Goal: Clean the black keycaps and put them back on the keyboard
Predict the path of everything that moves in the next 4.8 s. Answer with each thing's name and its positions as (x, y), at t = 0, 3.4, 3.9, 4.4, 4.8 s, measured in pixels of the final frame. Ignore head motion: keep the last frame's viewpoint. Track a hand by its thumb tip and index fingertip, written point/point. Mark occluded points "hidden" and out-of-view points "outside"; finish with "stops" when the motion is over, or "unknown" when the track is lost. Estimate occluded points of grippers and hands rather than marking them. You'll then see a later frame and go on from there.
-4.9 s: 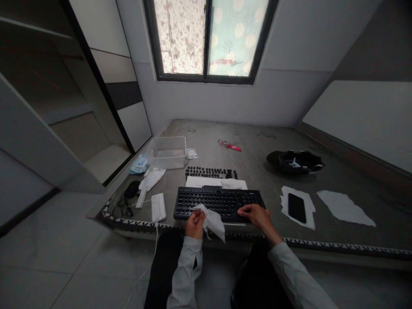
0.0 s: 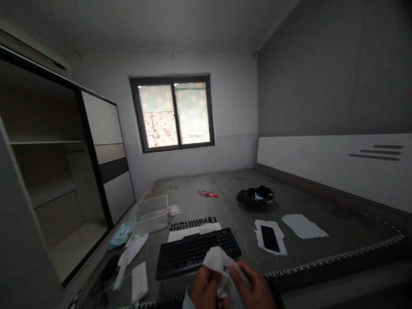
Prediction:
white cleaning wipe: (221, 270) hidden hidden (214, 261) (213, 257)

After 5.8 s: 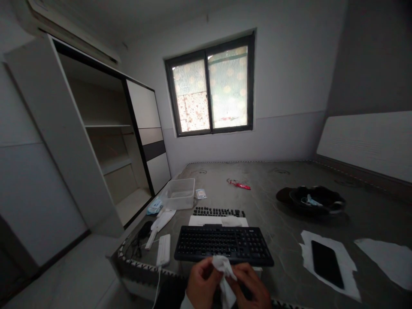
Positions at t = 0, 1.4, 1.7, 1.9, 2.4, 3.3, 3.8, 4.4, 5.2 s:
white cleaning wipe: (225, 274) hidden (225, 267) (226, 270) (219, 265) (213, 268) (214, 269) (216, 270) (217, 272)
small black keycap: hidden hidden hidden (259, 264) (261, 270) (242, 248) stops

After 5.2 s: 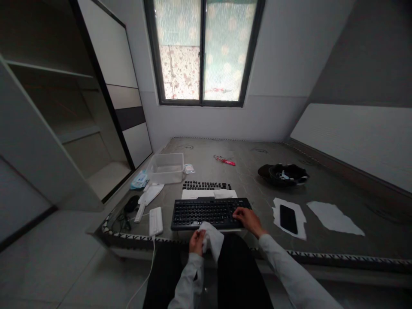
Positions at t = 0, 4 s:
white cleaning wipe: (213, 238) (241, 253)
left hand: (204, 230)/(203, 231) (237, 251)/(232, 248)
right hand: (235, 216)/(234, 217) (255, 186)/(254, 195)

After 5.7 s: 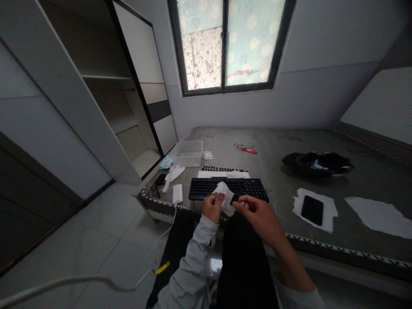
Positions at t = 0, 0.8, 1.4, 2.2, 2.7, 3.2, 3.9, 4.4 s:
white cleaning wipe: (224, 197) (225, 203) (229, 207) (235, 209) stops
left hand: (226, 194)/(225, 201) (227, 196)/(230, 197) (233, 202)/(230, 197) (240, 204)/(238, 199) (236, 201)/(237, 198) (238, 202)/(237, 201) (241, 206)/(243, 206) (237, 208)/(241, 205)
right hand: (233, 203)/(235, 207) (236, 210)/(230, 206) (247, 206)/(245, 207) (244, 206)/(245, 209) (246, 210)/(243, 196) (247, 206)/(244, 204) (244, 204)/(241, 203) (243, 207)/(240, 202)

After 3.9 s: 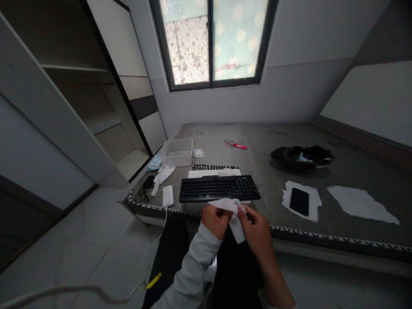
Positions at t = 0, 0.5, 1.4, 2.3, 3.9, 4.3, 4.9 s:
white cleaning wipe: (232, 214) (231, 213) (231, 210) (231, 213) (226, 205) (217, 205) (211, 205)
larger black keycap: hidden hidden (236, 210) (232, 205) (228, 203) (225, 202) (237, 183)
left hand: (233, 209)/(235, 209) (230, 211)/(234, 207) (229, 206)/(230, 202) (229, 204)/(227, 201) (223, 205)/(224, 200) (222, 205)/(224, 200) (213, 201)/(215, 199)
right hand: (236, 208)/(233, 206) (235, 211)/(232, 205) (239, 206)/(233, 203) (245, 205)/(240, 201) (236, 203)/(233, 200) (223, 204)/(223, 200) (235, 184)/(237, 183)

